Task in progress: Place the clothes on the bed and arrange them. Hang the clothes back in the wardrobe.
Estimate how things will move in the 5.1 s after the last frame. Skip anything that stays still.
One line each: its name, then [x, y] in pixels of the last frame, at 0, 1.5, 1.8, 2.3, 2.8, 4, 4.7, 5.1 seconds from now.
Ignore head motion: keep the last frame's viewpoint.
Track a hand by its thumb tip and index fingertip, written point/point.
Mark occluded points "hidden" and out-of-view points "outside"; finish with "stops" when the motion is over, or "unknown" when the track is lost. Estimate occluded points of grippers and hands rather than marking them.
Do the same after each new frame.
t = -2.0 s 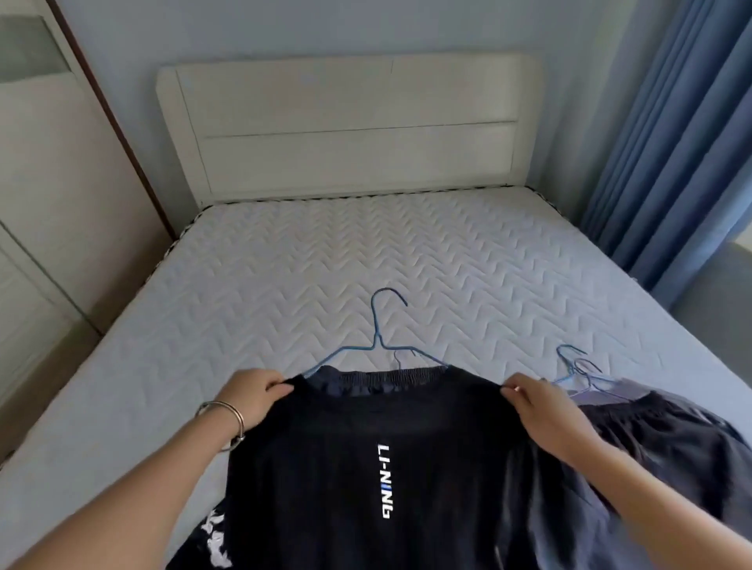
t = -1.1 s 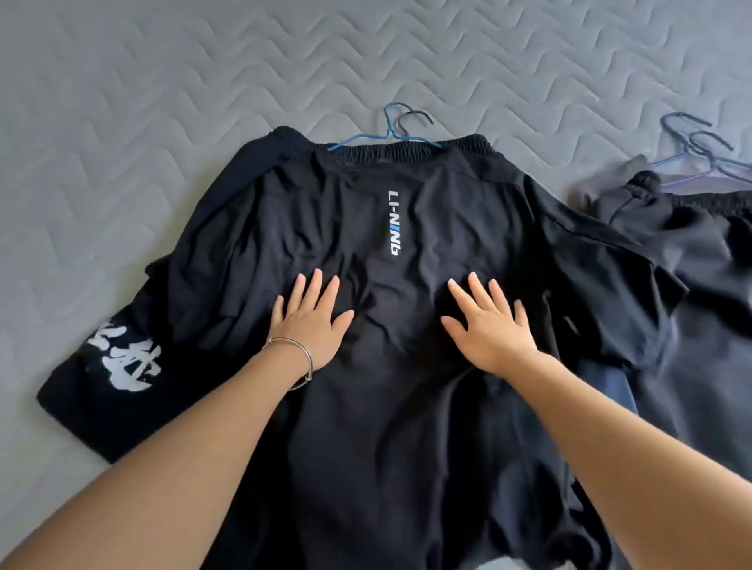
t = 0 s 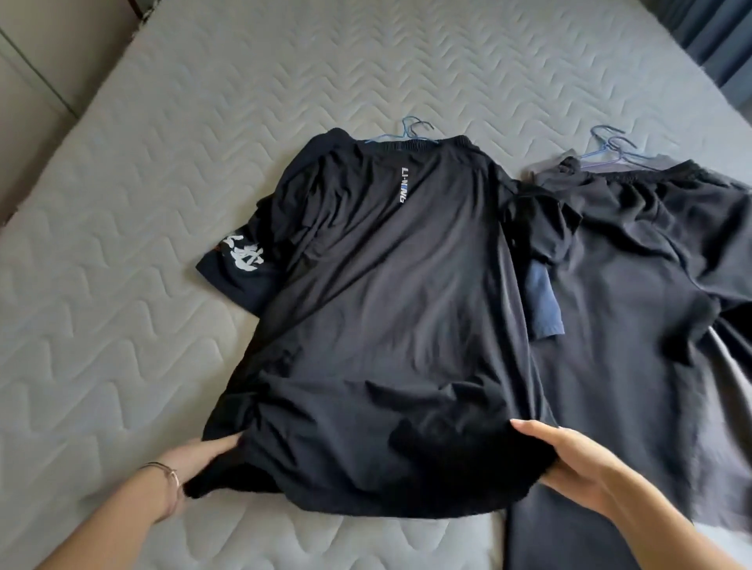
black Li-Ning T-shirt on blue hanger: [394, 311] [389, 317] [381, 329] [369, 311] stops
black drawstring pants on purple hanger: [646, 306] [646, 306] [646, 306] [646, 306] [646, 306] [646, 306] [600, 365] [611, 345]
left hand: [248, 430]/[246, 438] [211, 503]/[201, 519] [165, 537]/[149, 550] outside outside [632, 255]/[605, 246] [593, 269]/[569, 253] [609, 260]/[579, 247]
right hand: [511, 431]/[498, 434] [521, 567]/[533, 553] outside outside outside [747, 218]/[725, 225] [653, 127]/[640, 143] outside/[726, 160]

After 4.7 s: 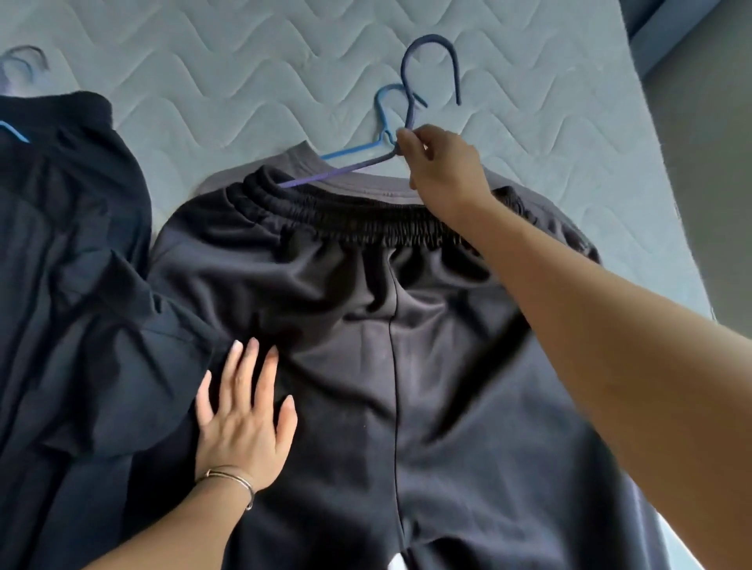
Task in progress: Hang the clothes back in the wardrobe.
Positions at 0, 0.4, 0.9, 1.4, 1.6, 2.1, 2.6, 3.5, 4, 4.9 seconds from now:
black drawstring pants on purple hanger: [399, 435] [406, 513] hidden hidden hidden hidden hidden hidden hidden hidden
right hand: [401, 125]/[397, 151] [433, 285]/[403, 297] unknown

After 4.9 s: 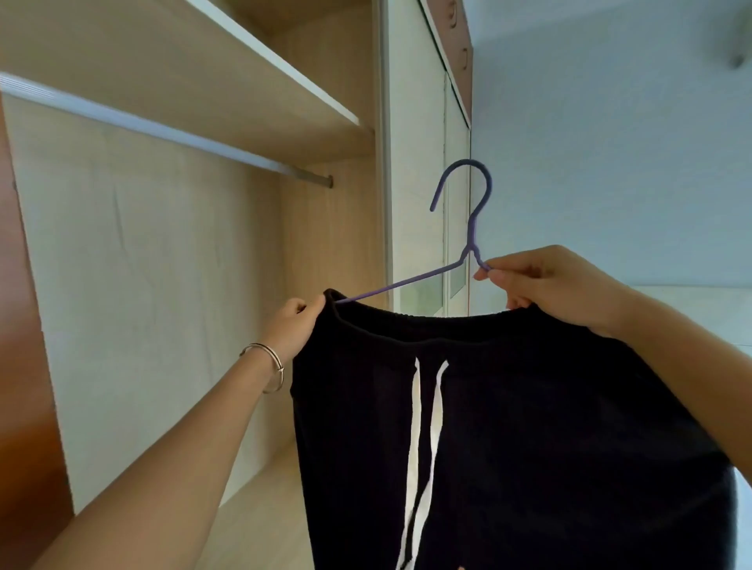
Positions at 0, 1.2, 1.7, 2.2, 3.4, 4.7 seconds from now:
black drawstring pants on purple hanger: [482, 458] [258, 266] [148, 282] [103, 316] [77, 405] outside
left hand: [325, 291]/[319, 321] [209, 170]/[193, 154] [134, 206]/[133, 204] [87, 257]/[86, 261] [118, 542]/[113, 553] outside
right hand: [487, 267]/[466, 271] [267, 195]/[262, 211] [121, 177]/[118, 181] [83, 189]/[60, 195] [110, 497]/[113, 506] outside

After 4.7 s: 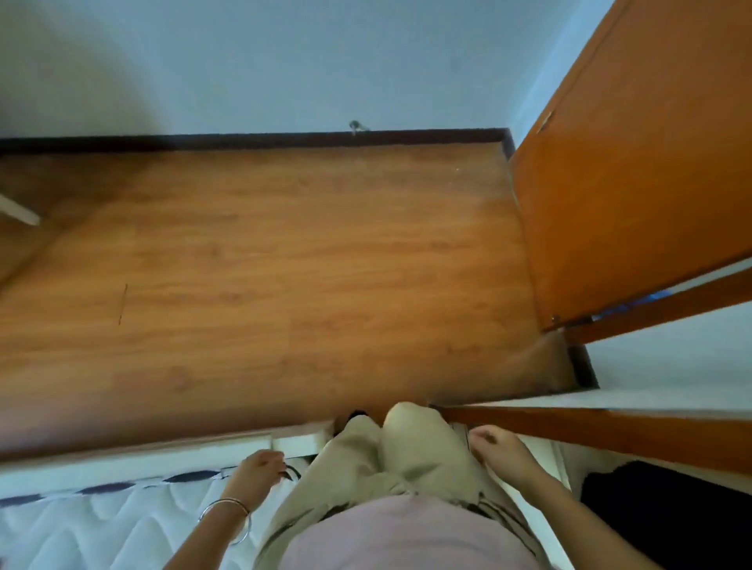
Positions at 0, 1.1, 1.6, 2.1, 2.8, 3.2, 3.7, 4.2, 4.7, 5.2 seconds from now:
left hand: [283, 462]/[288, 469] [187, 362]/[197, 356] outside outside outside outside outside outside outside unknown
right hand: [471, 439]/[464, 446] [186, 179]/[191, 186] [25, 201]/[32, 205] outside outside outside outside outside outside unknown

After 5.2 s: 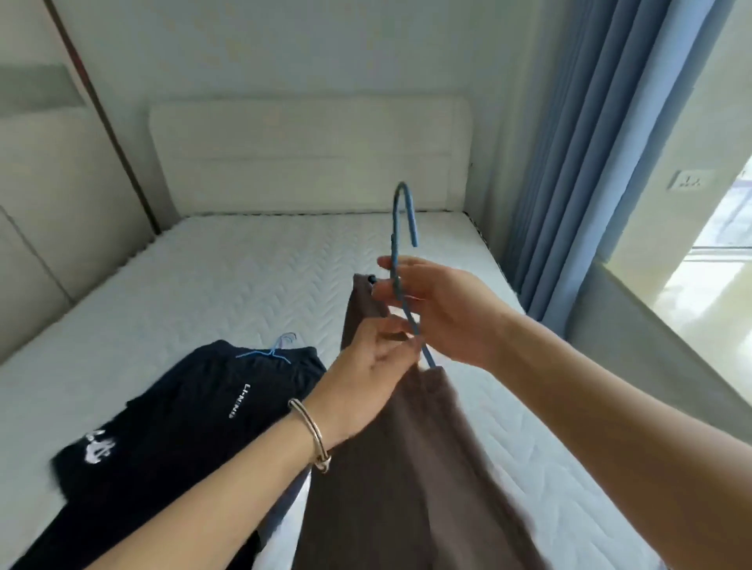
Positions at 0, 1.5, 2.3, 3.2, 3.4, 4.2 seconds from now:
grey cat-print T-shirt on blue hanger: [417, 482] hidden hidden hidden hidden outside

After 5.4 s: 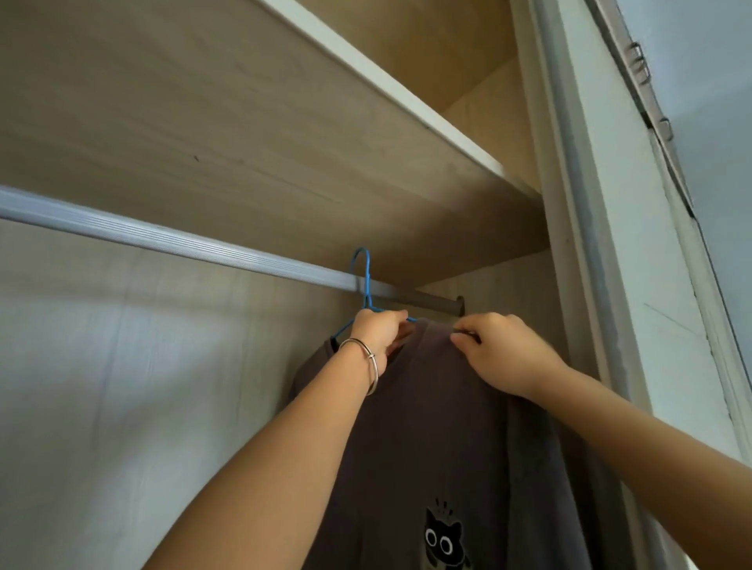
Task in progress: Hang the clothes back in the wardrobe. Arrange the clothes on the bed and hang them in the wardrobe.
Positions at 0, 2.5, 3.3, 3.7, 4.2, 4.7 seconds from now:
grey cat-print T-shirt on blue hanger: [435, 470] outside hidden hidden hidden hidden

